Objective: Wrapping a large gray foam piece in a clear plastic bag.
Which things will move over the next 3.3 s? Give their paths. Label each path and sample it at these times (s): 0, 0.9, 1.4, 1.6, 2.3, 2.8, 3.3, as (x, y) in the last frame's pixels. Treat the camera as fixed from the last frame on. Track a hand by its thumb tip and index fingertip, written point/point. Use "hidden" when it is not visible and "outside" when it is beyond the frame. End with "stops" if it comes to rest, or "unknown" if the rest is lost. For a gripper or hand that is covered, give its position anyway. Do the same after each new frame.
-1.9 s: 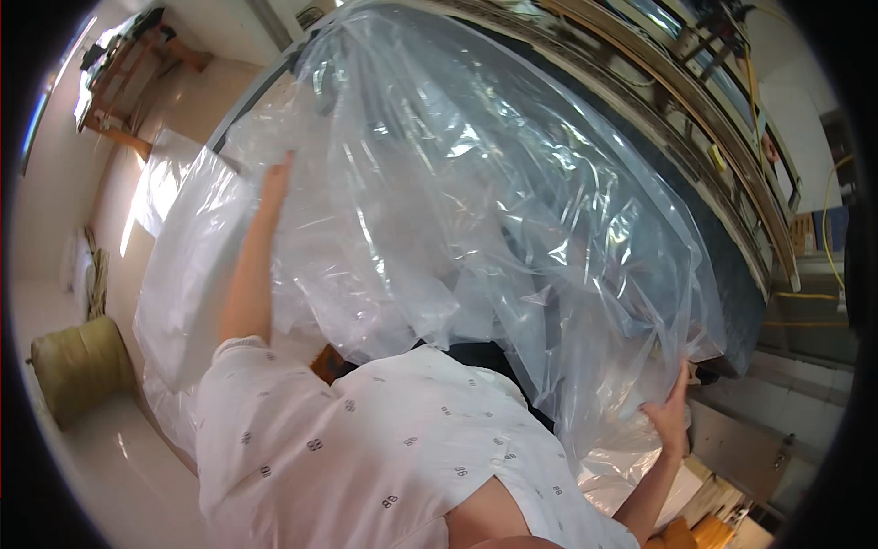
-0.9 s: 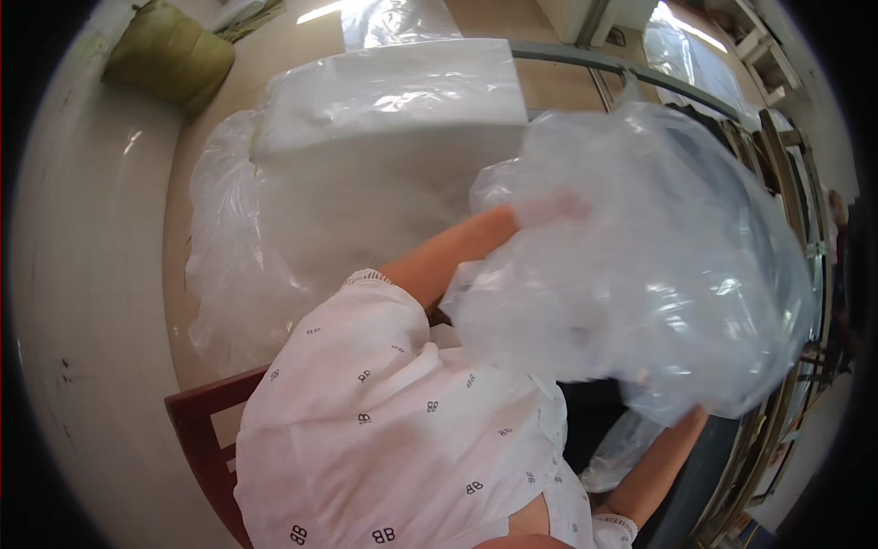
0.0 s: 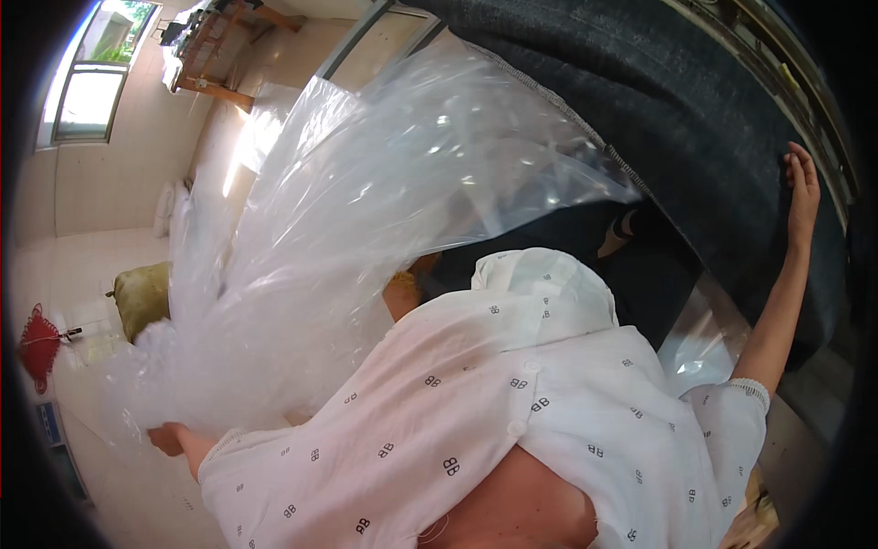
clear plastic sheet: hidden (689, 393) (689, 393) (692, 372) (701, 380) (766, 453) (747, 235)
left hand: (155, 420)/(153, 423) (445, 247)/(450, 233) (382, 158)/(377, 167) (476, 25)/(471, 21) (742, 89)/(741, 88) (748, 361)/(783, 336) outside
right hand: (791, 158)/(787, 144) (785, 388)/(790, 380) (723, 383)/(720, 383) (717, 359)/(711, 362) (670, 465)/(668, 464) (808, 347)/(806, 343) unknown

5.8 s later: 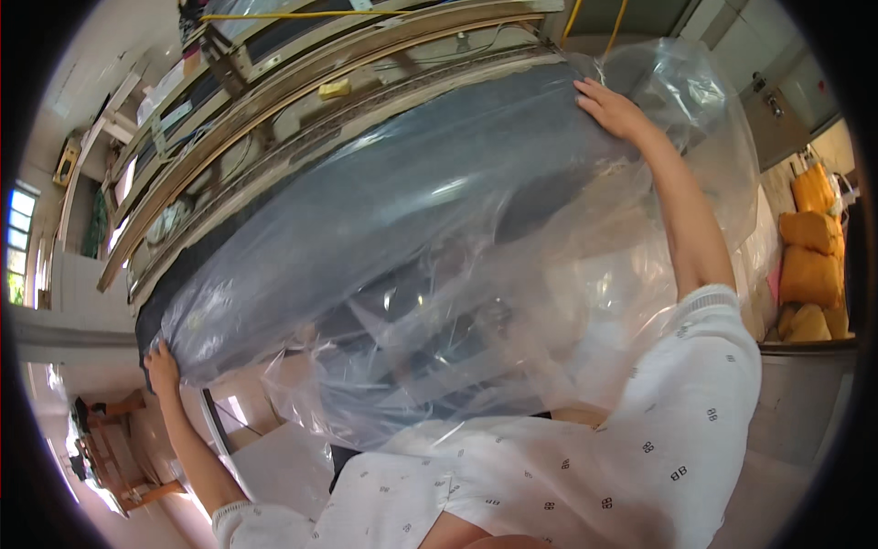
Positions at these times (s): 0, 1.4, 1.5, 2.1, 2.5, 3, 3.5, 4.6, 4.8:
clear plastic sheet: (439, 261) (382, 213) (380, 211) (304, 232) stops
clear plastic sheet: (281, 467) (279, 520) (280, 522) (260, 535) (242, 525) (247, 521) (361, 234) (510, 343) (397, 349)
left hand: (165, 347)/(155, 344) (246, 474)/(247, 479) (248, 479)/(248, 483) (261, 488)/(258, 490) (235, 505)/(214, 493) outside (168, 491)/(143, 460) (347, 379)/(350, 360) (165, 398)/(169, 386)
right hand: (582, 94)/(580, 78) (510, 71)/(506, 54) (510, 69)/(507, 52) (203, 424)/(200, 414) (200, 467)/(200, 470) (235, 484)/(213, 449) (800, 192)/(789, 157) unknown

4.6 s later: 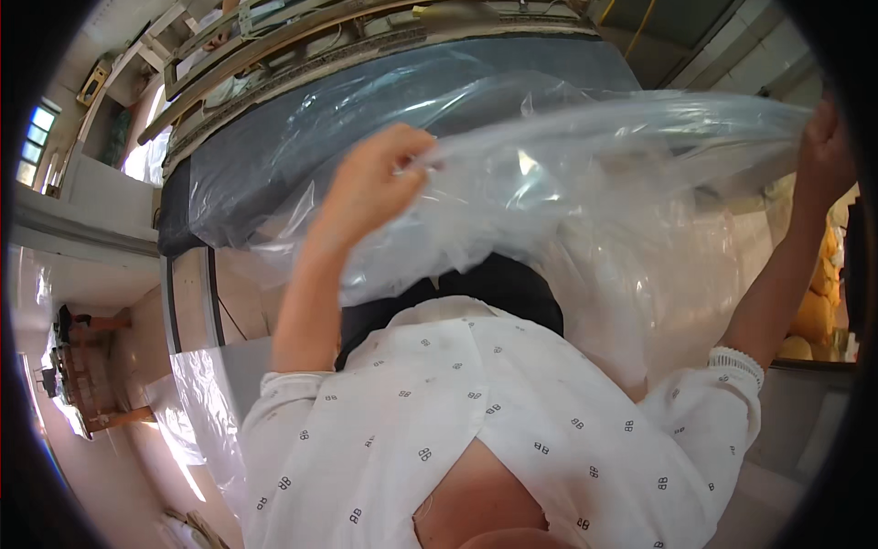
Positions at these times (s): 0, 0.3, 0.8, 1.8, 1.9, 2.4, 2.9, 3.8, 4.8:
clear plastic sheet: (370, 124) (370, 124) (370, 124) (370, 124) (370, 124) (400, 136) (425, 133) (481, 130) hidden
clear plastic sheet: (562, 192) (468, 173) (374, 192) (332, 202) (330, 202) (341, 206) (364, 218) (473, 195) (420, 137)
left hand: (428, 178)/(439, 158) (226, 163)/(236, 153) (175, 181)/(174, 177) (189, 158)/(192, 155) (186, 157)/(189, 154) (203, 155)/(199, 158) (204, 149)/(199, 148) (150, 209)/(149, 215) (115, 217)/(122, 211)

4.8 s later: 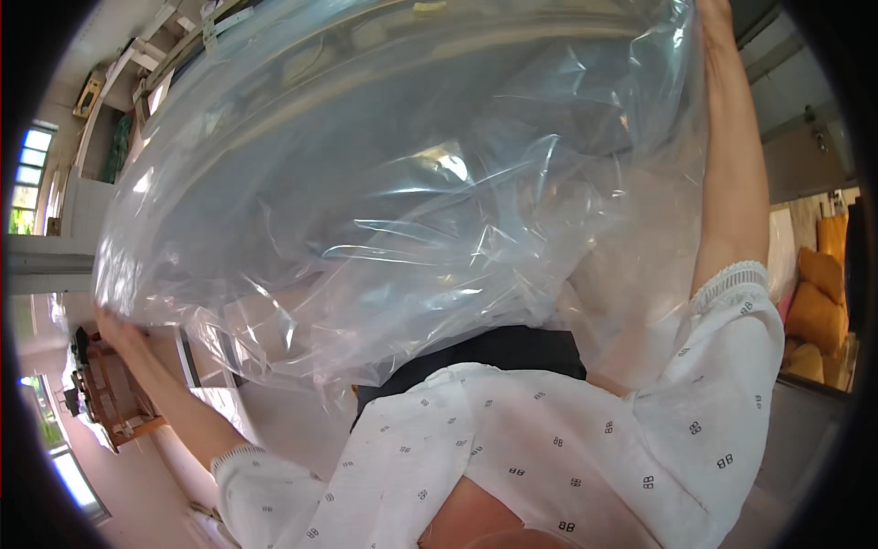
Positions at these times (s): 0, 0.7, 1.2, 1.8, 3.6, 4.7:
clear plastic sheet: (418, 206) (429, 185) (433, 179) (429, 181) (507, 305) (384, 263)
left hand: (110, 289)/(115, 278) (145, 224)/(146, 224) (131, 244)/(137, 242) (109, 249)/(114, 248) (167, 246)/(167, 251) (162, 243)/(160, 246)
right hand: outside (610, 18)/(614, 19) (618, 11)/(629, 21) (628, 35)/(642, 47) (777, 310)/(779, 311) (626, 25)/(630, 20)

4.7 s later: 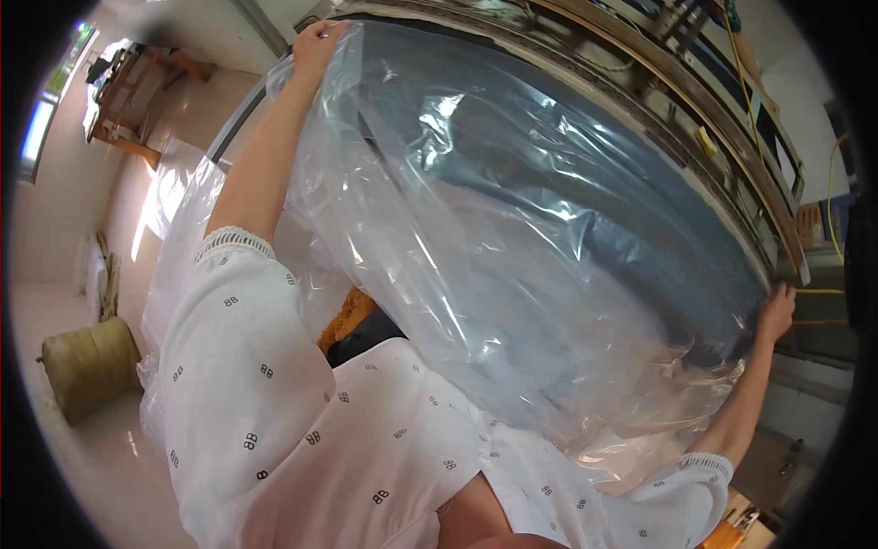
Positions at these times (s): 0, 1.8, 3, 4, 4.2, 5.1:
clear plastic sheet: (508, 247) (601, 337) (481, 270) (582, 293) (591, 286) (578, 275)
left hand: (345, 26)/(336, 26) (362, 20)/(355, 19) (337, 9)/(324, 10) (298, 35)/(292, 37) (300, 37)/(292, 39) (291, 38)/(286, 37)
right hand: (771, 281)/(775, 280) (790, 460)/(798, 459) (513, 455)/(520, 453) (722, 350)/(734, 346) (753, 316)/(771, 322) (744, 280)/(743, 284)

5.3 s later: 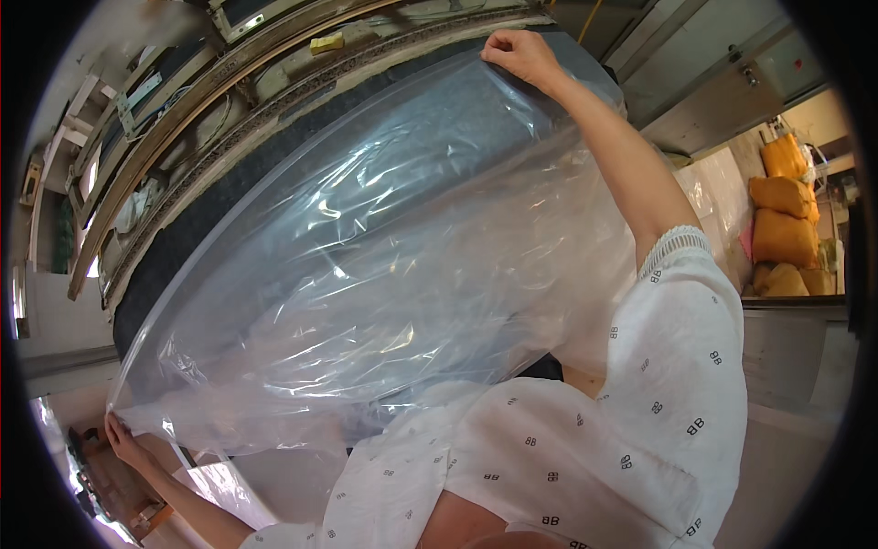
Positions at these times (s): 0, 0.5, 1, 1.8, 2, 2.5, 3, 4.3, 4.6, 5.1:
clear plastic sheet: (384, 268) (339, 273) (349, 242) (349, 228) (353, 226) (360, 251) (390, 336) (507, 307) (474, 256) (372, 294)
left hand: (113, 417)/(107, 411) (112, 449)/(107, 439) (106, 302)/(108, 300) (99, 306)/(101, 307) (96, 308)/(99, 308) (80, 386)/(82, 386) (317, 172)/(284, 131) (130, 278)/(129, 282) (134, 340)/(133, 339) (133, 341)/(139, 345)
right hand: (485, 56)/(490, 54) outside (517, 14)/(516, 14) (517, 8)/(537, 9) (524, 3)/(538, 9) (516, 63)/(525, 69) (489, 180)/(499, 169) (775, 201)/(772, 195) (673, 54)/(670, 31) (571, 45)/(571, 34)

